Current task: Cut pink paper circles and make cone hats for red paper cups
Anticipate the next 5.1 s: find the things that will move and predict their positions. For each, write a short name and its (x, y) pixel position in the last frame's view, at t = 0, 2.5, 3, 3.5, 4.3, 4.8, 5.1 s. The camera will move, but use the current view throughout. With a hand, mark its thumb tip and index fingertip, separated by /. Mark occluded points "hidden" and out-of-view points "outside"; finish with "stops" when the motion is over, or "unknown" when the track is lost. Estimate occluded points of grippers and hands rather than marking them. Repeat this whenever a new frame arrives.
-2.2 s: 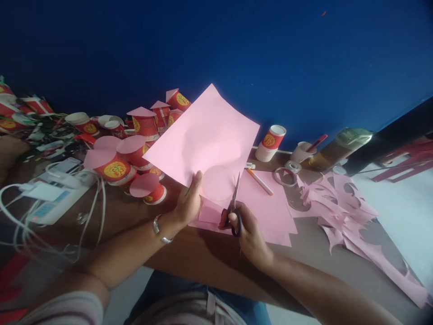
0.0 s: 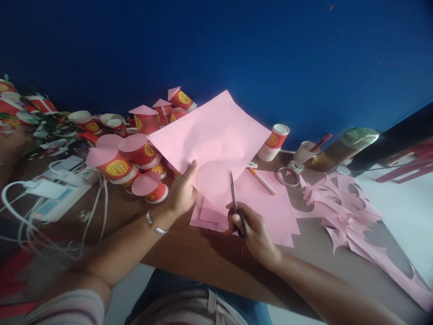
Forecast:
pink paper sheet with a traced circle: (214, 146) hidden hidden hidden (224, 156) (230, 162) (228, 163)

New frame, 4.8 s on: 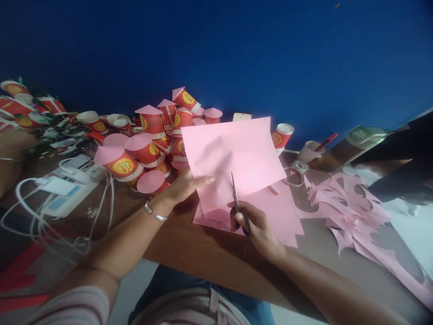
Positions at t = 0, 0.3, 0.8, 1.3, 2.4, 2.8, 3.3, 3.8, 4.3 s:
pink paper sheet with a traced circle: (233, 161) (232, 162) (232, 162) (232, 164) (232, 165) (232, 166) (232, 169) (232, 169) (238, 170)
right hand: (235, 213)/(230, 214) (235, 212)/(230, 213) (236, 212)/(229, 215) (235, 213)/(229, 217) (234, 215)/(229, 222) (234, 214)/(227, 219) (234, 215)/(227, 218) (233, 216)/(227, 217) (236, 210)/(228, 210)

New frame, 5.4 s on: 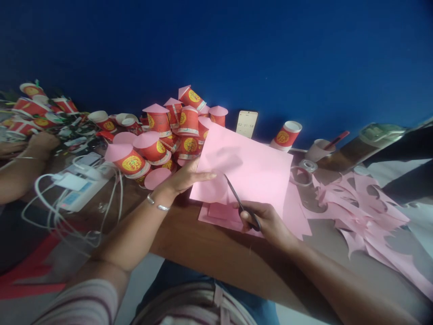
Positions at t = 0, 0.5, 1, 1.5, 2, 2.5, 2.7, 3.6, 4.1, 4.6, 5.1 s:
pink paper sheet with a traced circle: (244, 171) (244, 173) (245, 174) (246, 170) (272, 162) (268, 163) (268, 165) (265, 167) stops
black-handled scissors: (241, 204) (240, 204) (239, 206) (249, 196) (257, 192) (253, 191) (253, 191) (254, 190) stops
left hand: (217, 177)/(221, 154) (216, 180)/(221, 156) (217, 182)/(223, 158) (211, 164)/(222, 149) (247, 164)/(243, 147) (244, 158)/(234, 156) (242, 159)/(234, 158) (238, 159)/(226, 151) (238, 159)/(226, 149) (238, 159)/(227, 149) (238, 159)/(228, 152)
right hand: (239, 211)/(231, 210) (239, 212)/(231, 215) (237, 215)/(231, 217) (248, 204)/(240, 202) (252, 199)/(246, 195) (248, 197)/(243, 193) (247, 197)/(243, 193) (250, 196)/(244, 192) stops

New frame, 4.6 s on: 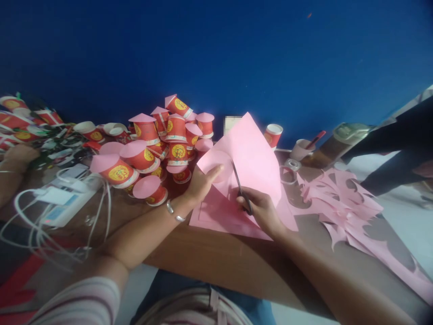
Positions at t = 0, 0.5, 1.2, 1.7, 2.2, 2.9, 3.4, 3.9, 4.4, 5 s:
pink paper sheet with a traced circle: (248, 167) (248, 167) (249, 168) (249, 168) (249, 169) (250, 171) (250, 172) (242, 187) (244, 187) (244, 189)
left hand: (223, 163)/(213, 154) (223, 163)/(215, 156) (224, 163)/(216, 155) (225, 164)/(218, 159) (225, 165)/(219, 160) (225, 166)/(219, 163) (223, 166)/(219, 164) (221, 163)/(218, 160) (221, 165)/(219, 163) (223, 165)/(221, 163)

